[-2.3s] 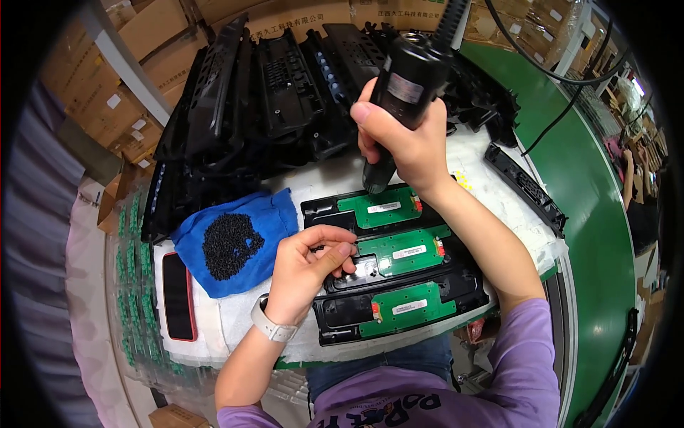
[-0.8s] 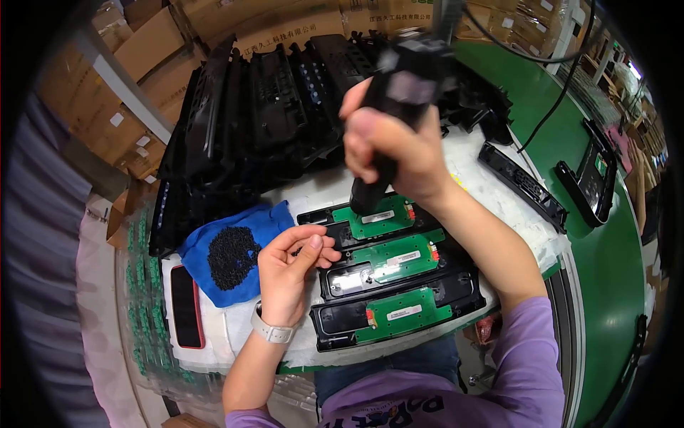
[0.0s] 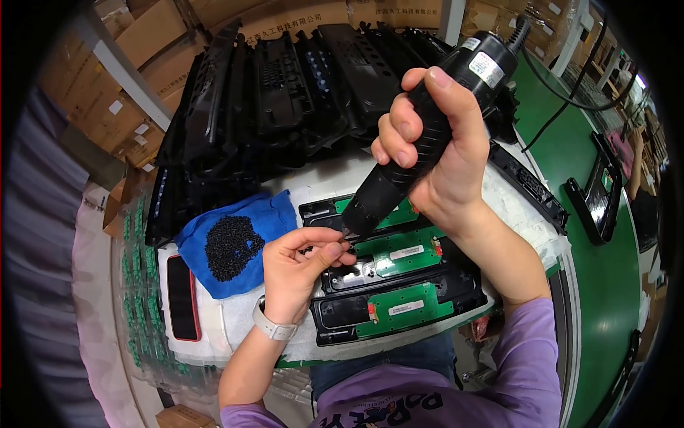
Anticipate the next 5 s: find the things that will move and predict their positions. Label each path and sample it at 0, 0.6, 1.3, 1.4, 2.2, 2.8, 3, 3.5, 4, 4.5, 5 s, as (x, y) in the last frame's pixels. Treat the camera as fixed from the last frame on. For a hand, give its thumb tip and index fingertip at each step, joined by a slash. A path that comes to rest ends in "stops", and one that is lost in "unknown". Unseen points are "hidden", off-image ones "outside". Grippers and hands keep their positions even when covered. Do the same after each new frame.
black electric screwdriver: (430, 131) (368, 114) (318, 124) (327, 130) (457, 147) (444, 134) (435, 102) (421, 101) (406, 100) (401, 103) (467, 124)
left hand: (341, 247)/(339, 234) (279, 209)/(295, 202) (291, 210)/(304, 216) (298, 213)/(307, 217) (340, 241)/(340, 244) (331, 233)/(343, 239) (294, 217)/(313, 215) (305, 219)/(322, 224) (327, 232)/(333, 231) (325, 229)/(337, 229) (347, 243)/(350, 235)
right hand: (439, 69)/(404, 80) (320, 126)/(324, 118) (278, 147)/(295, 148) (286, 153)/(298, 147) (523, 115)/(441, 96) (462, 74)/(424, 85) (400, 87)/(400, 101) (385, 90)/(393, 105) (366, 99)/(383, 113) (364, 108)/(374, 116) (502, 67)/(437, 74)

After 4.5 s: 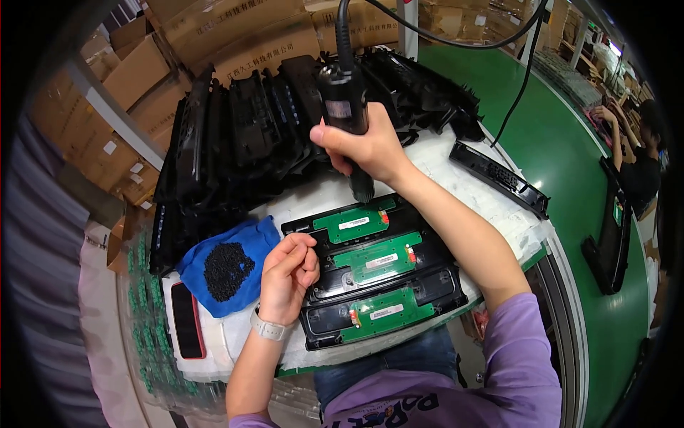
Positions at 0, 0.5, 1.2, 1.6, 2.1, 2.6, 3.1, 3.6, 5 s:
black electric screwdriver: (348, 126) (390, 135) (384, 141) (374, 127) (365, 131) (376, 139) (385, 156) (362, 141) (386, 156)
left hand: (303, 245)/(313, 244) (323, 255)/(326, 249) (313, 251)/(314, 239) (282, 240)/(296, 233) (293, 242)/(307, 247) (304, 244)/(316, 258) (319, 255)/(320, 260) (277, 236)/(295, 232) (305, 245)/(319, 250)
right hand: (316, 136)/(328, 142) (413, 77)/(359, 99) (379, 89)/(348, 111) (339, 123)/(348, 137) (332, 132)/(344, 145) (342, 145)/(334, 146) (414, 111)/(346, 127) (329, 142)/(335, 154) (408, 115)/(358, 123)

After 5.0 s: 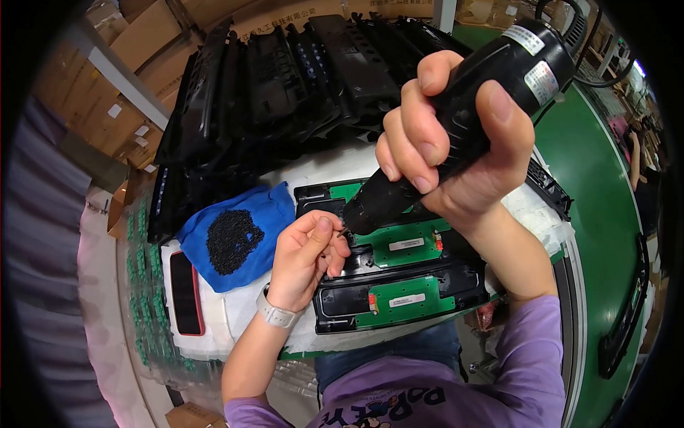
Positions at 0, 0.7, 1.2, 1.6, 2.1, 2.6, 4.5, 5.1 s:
black electric screwdriver: (460, 126) (456, 132) (447, 130) (464, 121) (457, 121) (438, 131) (474, 100) (456, 95)
left hand: (325, 219)/(340, 225) (329, 226)/(341, 221) (339, 235)/(349, 233) (304, 213)/(319, 217) (324, 221)/(335, 228) (330, 225)/(333, 218) (317, 222)/(327, 221) (322, 223)/(333, 225)
right hand: (491, 84)/(430, 80) (473, 98)/(416, 93) (475, 67)/(426, 80) (438, 108)/(417, 108) (424, 114)/(417, 112) (392, 146)/(401, 144) (450, 83)/(441, 83) (426, 77)/(431, 96)

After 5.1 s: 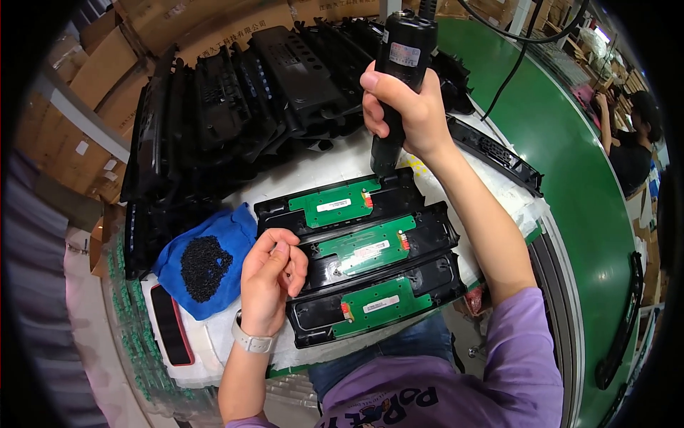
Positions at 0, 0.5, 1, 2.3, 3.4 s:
black electric screwdriver: (399, 91) (384, 94) (442, 117) (379, 142) (421, 154)
left hand: (284, 239)/(296, 240) (301, 243)/(297, 233) (305, 242)/(313, 246) (286, 236)/(296, 233) (316, 249)/(318, 255)
right hand: (365, 78)/(374, 97) (347, 94)/(358, 107) (456, 80)/(397, 78) (333, 167)/(329, 152) (492, 99)/(404, 98)

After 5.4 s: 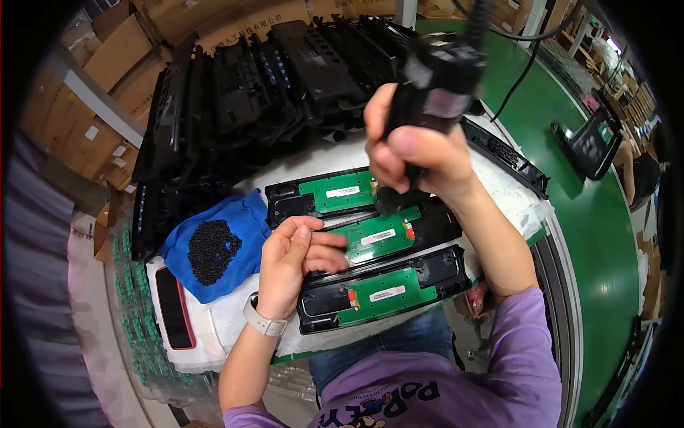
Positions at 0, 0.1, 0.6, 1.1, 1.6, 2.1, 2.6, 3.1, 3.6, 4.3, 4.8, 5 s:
black electric screwdriver: (425, 123) (449, 123) (447, 144) (437, 148) (398, 143) (386, 143) (415, 151) (429, 176) (423, 179) (448, 153) (441, 153) (419, 152)
left hand: (306, 222)/(321, 225) (307, 229)/(319, 232) (328, 240)/(331, 244) (326, 234)/(333, 231) (290, 222)/(302, 218) (300, 226)/(310, 218) (291, 217)/(304, 216) (298, 220)/(328, 225) (307, 223)/(340, 236) (330, 242)/(339, 239) (338, 255)/(340, 246) (350, 266)/(342, 231)
right hand: (393, 137)/(383, 140) (471, 103)/(405, 105) (514, 109)/(437, 101) (481, 99)/(419, 101) (351, 171)/(347, 151) (330, 182)/(338, 166) (372, 191)/(360, 165) (516, 163)/(426, 130) (510, 164)/(418, 132) (535, 121)/(453, 98) (492, 99)/(429, 95) (449, 99)/(394, 110)

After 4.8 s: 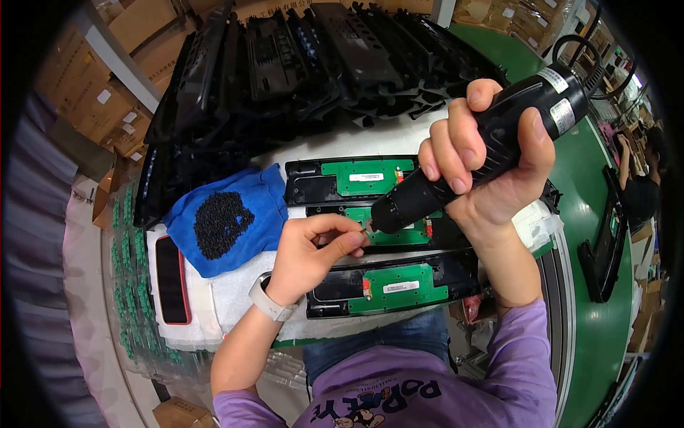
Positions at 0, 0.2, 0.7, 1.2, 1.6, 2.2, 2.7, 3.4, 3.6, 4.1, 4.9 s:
black electric screwdriver: (486, 148) (467, 144) (450, 143) (419, 161) (512, 127) (551, 121) (543, 123) (520, 144) (528, 153) (507, 146) (490, 164)
black panel with green circuit board: (394, 286) (394, 286) (394, 286) (394, 286) (394, 286) (403, 258) (410, 257) (388, 249) stops
black panel with green circuit board: (389, 233) (389, 233) (388, 234) (378, 241) (387, 229) (387, 214) (388, 211) (377, 202) stops
left hand: (358, 240)/(360, 231) (370, 253)/(364, 216) (362, 254)/(360, 224) (366, 256)/(364, 223) (364, 256)/(358, 226) (407, 286)/(403, 224) (415, 282)/(401, 223) (413, 281)/(398, 214) (312, 233)/(297, 216) (208, 210)/(207, 209) (341, 233)/(356, 237)
right hand: (537, 106)/(483, 91) (499, 99)/(449, 99) (401, 181)/(383, 153) (350, 222)/(358, 188) (557, 108)/(497, 95) (606, 109)/(556, 83) (582, 103)/(540, 88) (593, 139)/(539, 108) (594, 152)/(545, 121) (562, 157)/(507, 127) (579, 154)/(521, 109)

